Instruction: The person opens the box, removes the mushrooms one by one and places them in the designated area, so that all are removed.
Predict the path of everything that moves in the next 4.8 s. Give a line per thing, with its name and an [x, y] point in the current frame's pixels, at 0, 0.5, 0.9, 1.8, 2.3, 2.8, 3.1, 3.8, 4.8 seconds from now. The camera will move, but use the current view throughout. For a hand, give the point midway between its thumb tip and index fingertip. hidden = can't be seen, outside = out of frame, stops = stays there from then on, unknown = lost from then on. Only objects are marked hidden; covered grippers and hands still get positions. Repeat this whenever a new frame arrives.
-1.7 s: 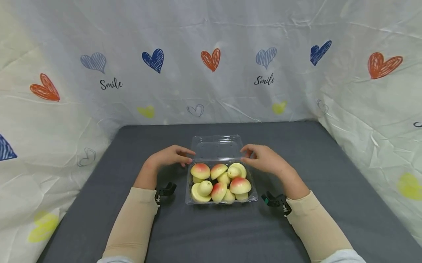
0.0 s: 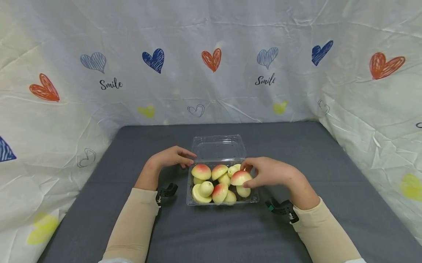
yellow toy mushroom with red cap: [242, 182] [244, 172] [250, 165] [260, 157] [259, 159] [257, 159] [256, 159] [257, 159] [261, 161]
right hand: [241, 179] [243, 168] [250, 162] [259, 153] [258, 153] [256, 155] [256, 154] [256, 154] [247, 151]

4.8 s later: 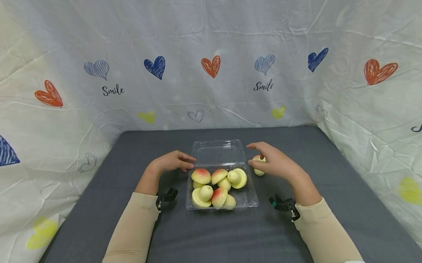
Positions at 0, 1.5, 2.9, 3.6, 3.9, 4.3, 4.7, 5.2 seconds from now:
yellow toy mushroom with red cap: [222, 199] [222, 199] [225, 189] [238, 174] [245, 170] [255, 162] [265, 156] [273, 155]
right hand: [246, 155] [217, 198] [224, 188] [237, 173] [247, 168] [256, 161] [266, 154] [274, 153]

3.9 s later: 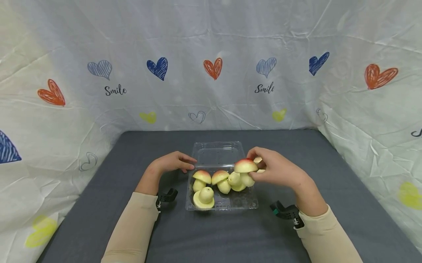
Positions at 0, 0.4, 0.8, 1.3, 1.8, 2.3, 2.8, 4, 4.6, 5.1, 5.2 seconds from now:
yellow toy mushroom with red cap: [246, 171] [256, 164] [265, 158] [273, 157] [273, 160] [271, 163] stops
right hand: [248, 169] [257, 162] [267, 156] [274, 155] [275, 157] [271, 160] [270, 160] [257, 152] [240, 166] [236, 173] [237, 173]

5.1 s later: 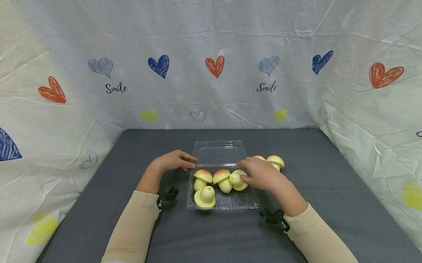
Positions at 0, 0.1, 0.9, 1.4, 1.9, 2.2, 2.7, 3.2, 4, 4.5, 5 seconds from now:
yellow toy mushroom with red cap: [238, 180] [238, 180] [238, 183] [238, 187] [239, 186] [240, 184] [244, 178] [252, 171] [270, 162] [281, 159] [290, 160]
right hand: [237, 173] [238, 172] [239, 179] [239, 181] [240, 180] [240, 179] [245, 173] [252, 167] [271, 158] [281, 155] [290, 156]

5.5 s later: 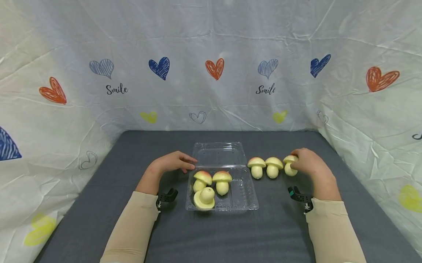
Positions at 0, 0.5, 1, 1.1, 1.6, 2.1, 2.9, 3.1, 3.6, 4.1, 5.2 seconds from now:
right hand: [292, 161] [290, 163] [289, 162] [289, 161] [283, 157] [268, 153] [242, 166] [237, 169] [226, 179] [222, 181] [228, 177]

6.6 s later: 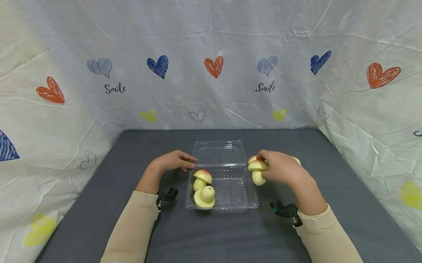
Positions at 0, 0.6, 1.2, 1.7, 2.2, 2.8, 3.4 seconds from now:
yellow toy mushroom with red cap: [258, 171] [261, 180] [260, 185] [260, 184] [259, 185] [259, 185] hidden
right hand: [261, 167] [267, 179] [264, 182] [262, 180] [256, 165] [241, 163] [219, 179]

